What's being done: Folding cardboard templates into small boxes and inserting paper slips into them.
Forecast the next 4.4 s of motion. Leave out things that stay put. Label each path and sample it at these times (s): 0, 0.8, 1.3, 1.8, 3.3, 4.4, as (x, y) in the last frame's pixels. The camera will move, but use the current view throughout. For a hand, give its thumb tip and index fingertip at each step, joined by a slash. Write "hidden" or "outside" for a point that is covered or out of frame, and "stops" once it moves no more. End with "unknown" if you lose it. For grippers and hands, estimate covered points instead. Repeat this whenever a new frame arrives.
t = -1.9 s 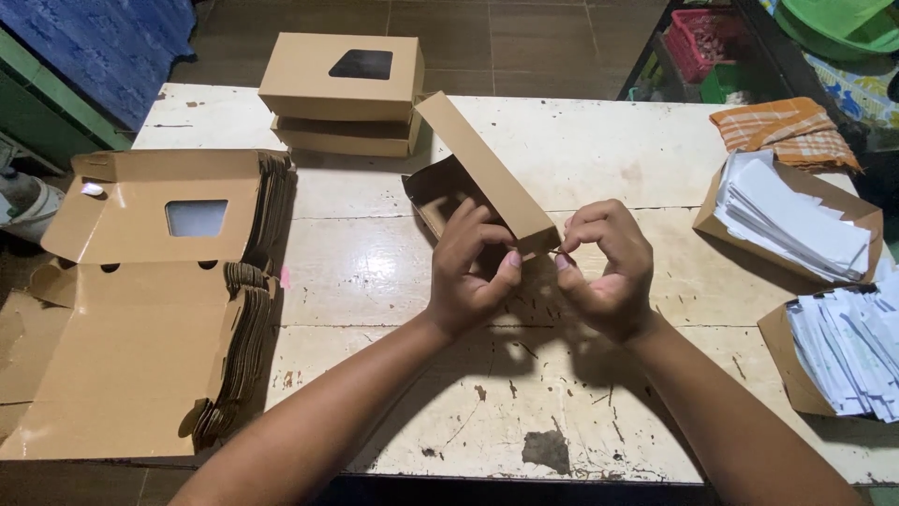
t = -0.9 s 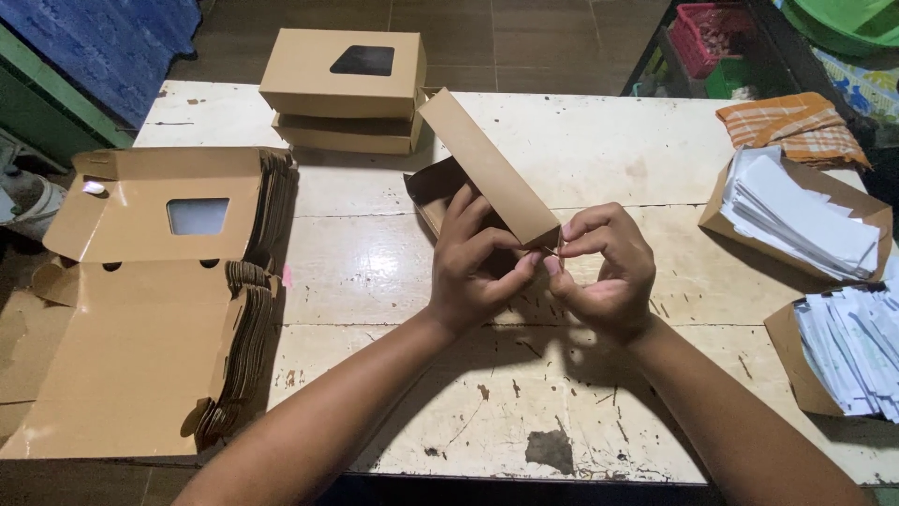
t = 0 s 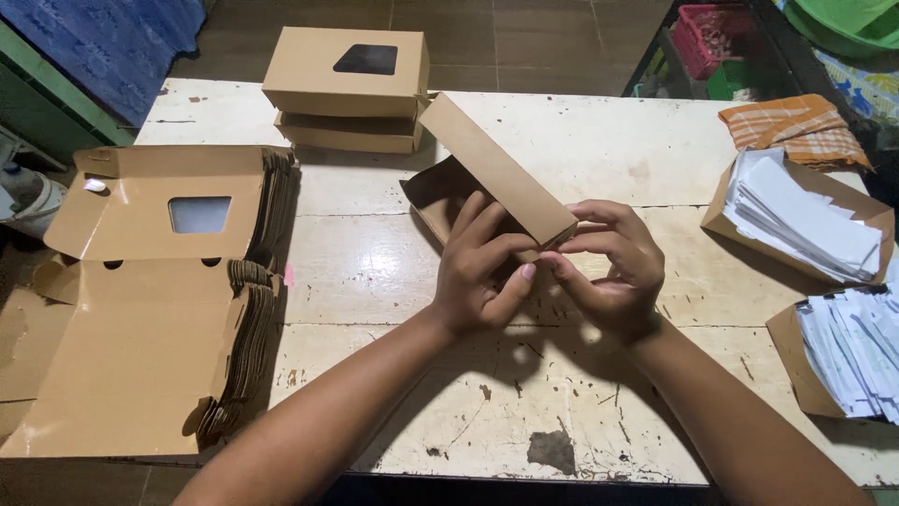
brown cardboard box with window lid: (486, 188) (491, 198) (540, 222) (560, 223) (618, 228) (608, 221)
left hand: (534, 264)/(533, 257) (528, 284)/(557, 249) (519, 260)/(527, 228) (453, 195)/(427, 161) (521, 229)/(525, 218) (527, 238)/(522, 230)
right hand: (546, 253)/(565, 247) (557, 244)/(565, 222) (631, 214)/(624, 192) (686, 176)/(660, 141) (555, 243)/(564, 249) (554, 241)/(559, 248)

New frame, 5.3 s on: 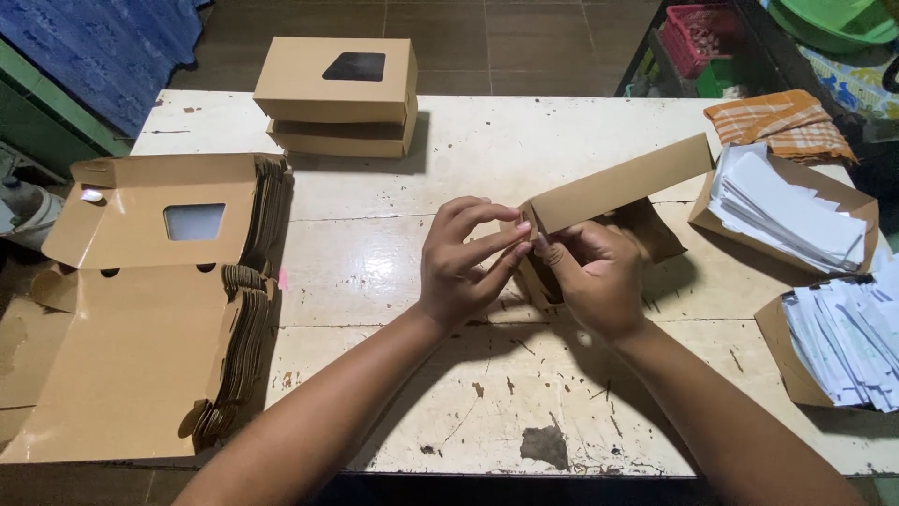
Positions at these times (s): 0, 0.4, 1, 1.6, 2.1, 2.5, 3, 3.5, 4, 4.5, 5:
brown cardboard box with window lid: (607, 221) (606, 213) (544, 196) (536, 202) (545, 211) (546, 214) (533, 222) (502, 241) (488, 228) (495, 229) (501, 231)
wide white paper sheet: (795, 209) (795, 209) (795, 209) (795, 209) (795, 209) (795, 209) (795, 209) (795, 209) (795, 209) (782, 182) (783, 178)
left hand: (529, 242)/(529, 227) (533, 251)/(529, 245) (498, 214)/(492, 181) (482, 205)/(481, 179) (484, 215)/(486, 205) (483, 208)/(480, 207) (469, 220)/(471, 211) (447, 236)/(453, 226) (454, 224)/(451, 219) (456, 222)/(447, 227) (458, 220)/(453, 218)
right hand: (540, 234)/(546, 244) (535, 235)/(550, 243) (610, 200)/(593, 204) (570, 203)/(573, 183) (576, 222)/(576, 204) (575, 202)/(575, 200) (567, 202)/(580, 186) (725, 173)/(782, 107) (805, 216)/(780, 186) (777, 217)/(756, 233) (773, 185)/(774, 223)

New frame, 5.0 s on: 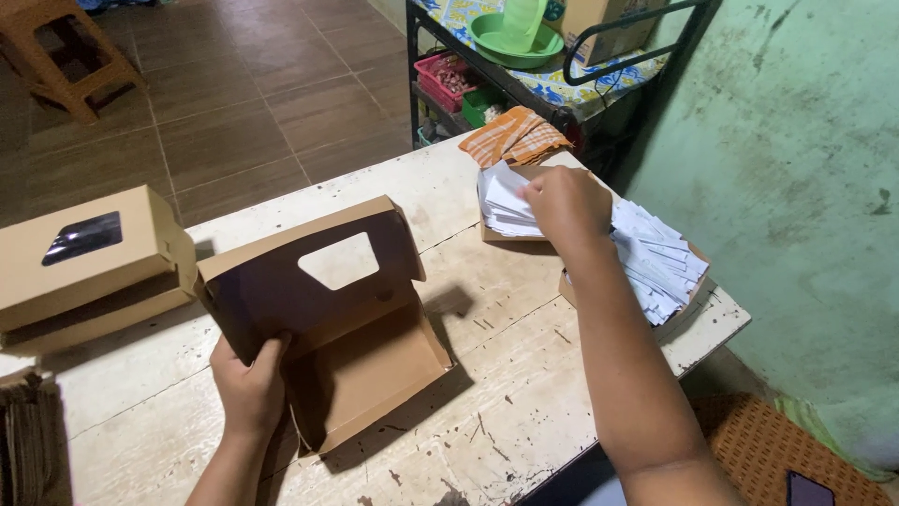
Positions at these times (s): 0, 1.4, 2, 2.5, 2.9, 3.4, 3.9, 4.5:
brown cardboard box with window lid: (332, 323) (348, 294) (354, 291) (334, 309) (307, 313) (302, 307) (303, 304) (316, 307)
wide white paper sheet: (514, 191) (342, 362) (344, 365) (366, 360) stops
left hand: (280, 336)/(276, 336) (294, 337)/(294, 328) (302, 337)/(299, 318) (287, 340)/(283, 323) (276, 331)/(271, 339) (274, 333)/(267, 327) (275, 331)/(268, 325) (286, 329)/(272, 331)
right hand: (521, 190)/(535, 218) (332, 453)/(337, 403) (331, 445)/(351, 430) (497, 304)/(487, 304) (672, 214)/(656, 216) (652, 235)/(663, 232) (676, 220)/(672, 223) (475, 248)/(478, 261)

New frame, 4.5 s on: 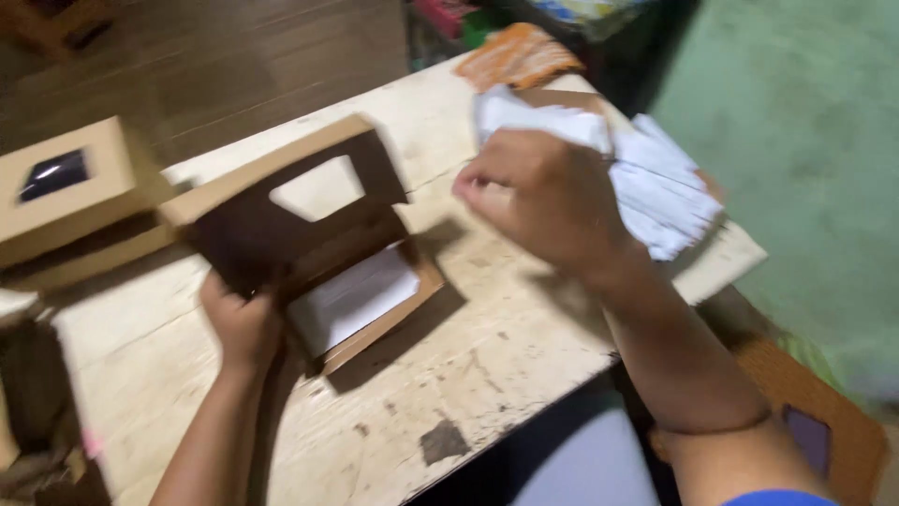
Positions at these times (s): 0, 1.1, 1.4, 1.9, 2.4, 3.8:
brown cardboard box with window lid: (309, 246) (323, 229) (312, 208) (313, 219) (330, 220) (379, 231)
wide white paper sheet: (354, 298) (333, 286) (323, 260) (337, 245) hidden hidden
narrow white paper slip: hidden (407, 249) (384, 209) hidden hidden hidden
left hand: (279, 269)/(266, 271) (252, 265)/(250, 255) (234, 245)/(242, 237) (301, 267)/(223, 200) (323, 286)/(278, 225) (311, 299)/(297, 224)
right hand: (466, 176)/(469, 190) (371, 201)/(400, 238) (412, 153)/(420, 178) (392, 261)/(356, 165) (398, 248)/(391, 186) (375, 290)/(338, 231)

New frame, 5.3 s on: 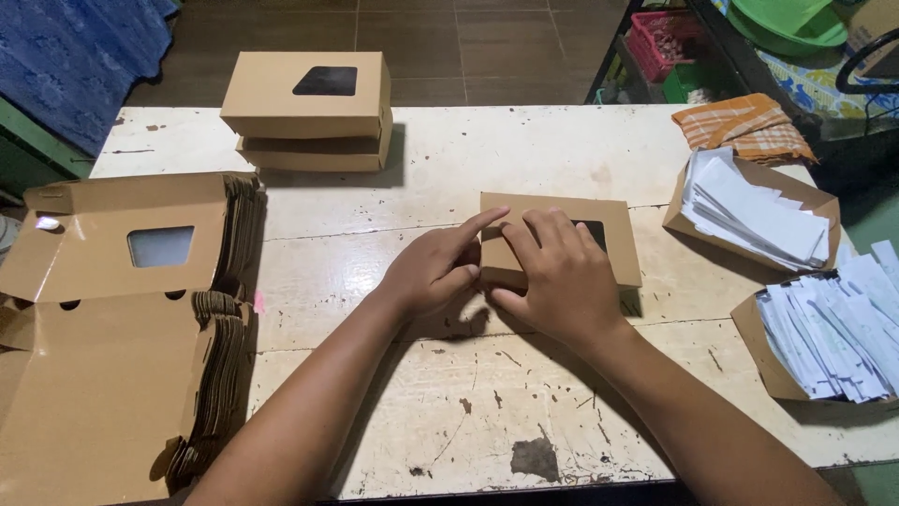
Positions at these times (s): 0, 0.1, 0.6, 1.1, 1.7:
brown cardboard box with window lid: (559, 245) (559, 244) (556, 243) (538, 243) (516, 248)
left hand: (468, 279)/(501, 208) (472, 270)/(500, 205) (484, 275)/(502, 209) (479, 243)/(458, 175) (461, 242)/(462, 201)
right hand: (489, 289)/(507, 231) (486, 287)/(507, 230) (487, 296)/(498, 232) (579, 208)/(596, 197) (584, 210)/(569, 188)

